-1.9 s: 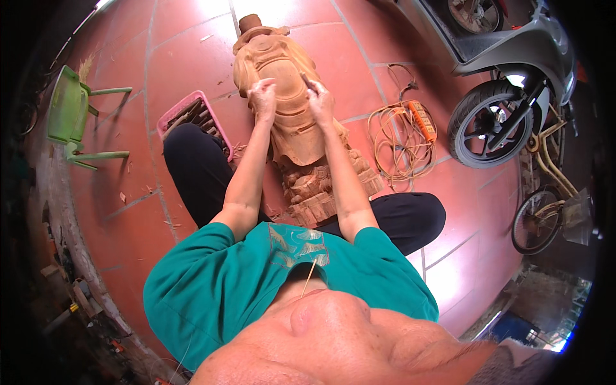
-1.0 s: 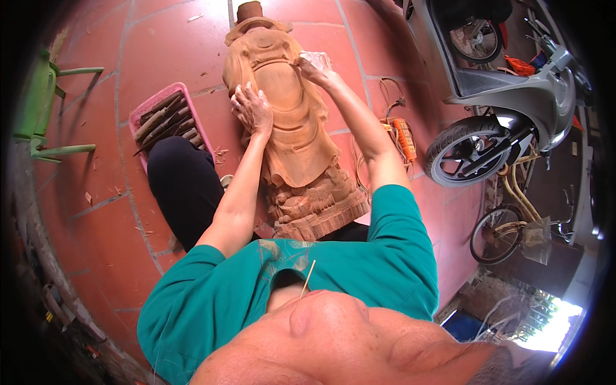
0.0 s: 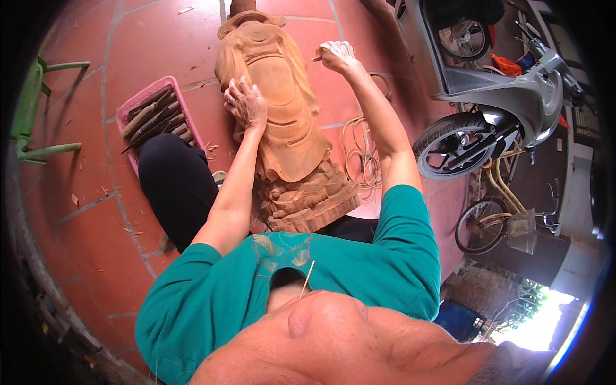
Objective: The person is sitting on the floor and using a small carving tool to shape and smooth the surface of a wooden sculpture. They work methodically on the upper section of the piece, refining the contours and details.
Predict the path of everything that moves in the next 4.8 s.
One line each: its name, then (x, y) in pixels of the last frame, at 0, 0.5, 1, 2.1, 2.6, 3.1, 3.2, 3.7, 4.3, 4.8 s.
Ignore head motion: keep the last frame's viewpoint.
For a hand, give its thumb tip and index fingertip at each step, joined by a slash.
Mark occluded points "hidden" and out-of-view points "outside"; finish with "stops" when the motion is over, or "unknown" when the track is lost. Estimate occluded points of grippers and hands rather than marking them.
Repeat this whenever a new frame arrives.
small carving chisel: (322, 58) (312, 86) (301, 74) (310, 79) (294, 53) (297, 61) (297, 52) (302, 67) (297, 61) (298, 58)
right hand: (317, 56)/(317, 57) (310, 81)/(312, 82) (297, 75)/(295, 75) (309, 80)/(311, 76) (292, 52)/(294, 51) (297, 61)/(300, 61) (293, 51)/(296, 51) (294, 64)/(301, 65) (287, 55)/(295, 58) (290, 55)/(297, 58)

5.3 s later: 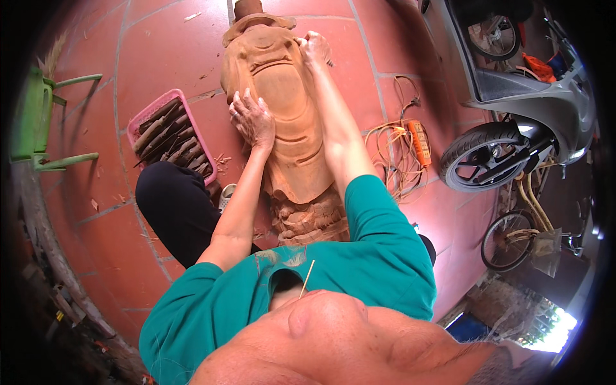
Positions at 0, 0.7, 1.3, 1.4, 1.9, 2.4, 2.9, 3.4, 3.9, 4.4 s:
small carving chisel: (307, 45) (329, 82) (313, 44) (311, 45) (314, 57) (321, 75) (318, 64) (314, 67) (322, 73) (306, 52)
right hand: (295, 39)/(304, 41) (322, 76)/(326, 81) (296, 37)/(305, 39) (298, 39)/(306, 40) (303, 49)/(311, 51) (307, 69)/(315, 71) (301, 53)/(310, 53) (301, 61)/(311, 63) (308, 66)/(317, 68) (294, 47)/(304, 48)

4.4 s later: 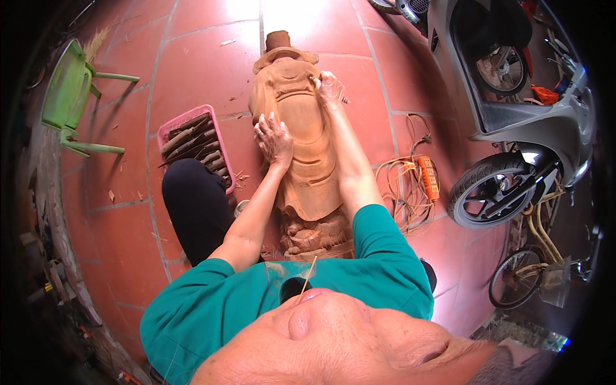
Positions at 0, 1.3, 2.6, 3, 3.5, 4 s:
small carving chisel: (323, 86) (342, 115) (328, 98) (337, 103) (331, 87) (330, 94)
right hand: (313, 80)/(322, 82) (331, 107)/(338, 111) (317, 89)/(326, 92) (316, 94)/(324, 95) (314, 82)/(319, 82) (314, 89)/(321, 89)

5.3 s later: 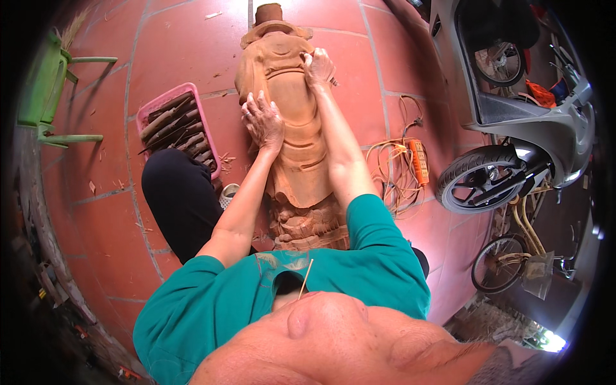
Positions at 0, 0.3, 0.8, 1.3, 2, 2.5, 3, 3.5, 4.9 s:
small carving chisel: (314, 64) (326, 65) (326, 67) (323, 67) (320, 62) (334, 89) (321, 69) (333, 91) (319, 83)
right hand: (307, 55)/(312, 55) (318, 57)/(322, 61) (319, 53)/(323, 57) (306, 57)/(313, 57) (307, 57)/(307, 57) (318, 83)/(321, 83) (309, 59)/(314, 60) (313, 85)/(320, 87) (311, 76)/(318, 77)

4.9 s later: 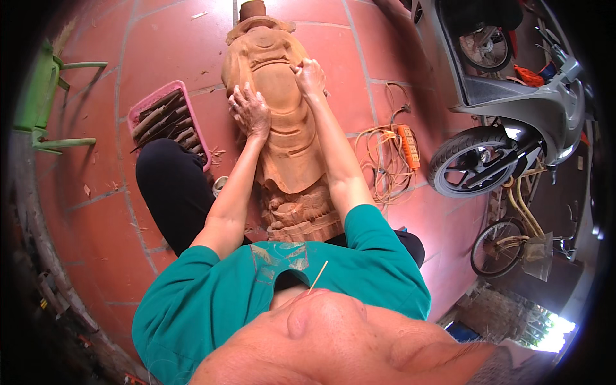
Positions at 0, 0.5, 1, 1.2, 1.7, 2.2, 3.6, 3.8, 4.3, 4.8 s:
small carving chisel: (304, 73) (314, 103) (307, 70) (310, 88) (307, 76) (319, 107) (308, 82) (318, 103) (312, 88) (314, 76)
right hand: (296, 66)/(302, 68) (301, 94)/(309, 96) (294, 61)/(302, 63) (298, 82)/(307, 83) (296, 68)/(304, 69) (314, 101)/(316, 101) (298, 74)/(307, 75) (310, 95)/(316, 96) (305, 82)/(311, 83) (308, 69)/(311, 69)

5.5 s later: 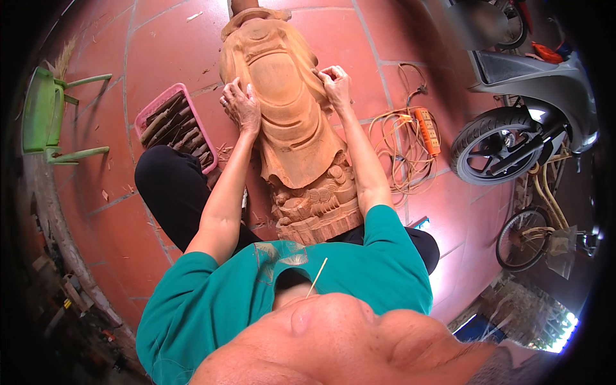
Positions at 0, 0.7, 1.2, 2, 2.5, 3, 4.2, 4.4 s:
small carving chisel: (326, 78) (322, 75) (317, 71) (341, 90) (343, 94) (327, 88) (335, 92) (320, 77)
right hand: (319, 71)/(321, 72) (310, 68)/(316, 69) (309, 65)/(313, 62) (328, 78)/(333, 80) (323, 83)/(332, 85) (309, 77)/(316, 78) (319, 83)/(327, 86) (300, 67)/(309, 69)

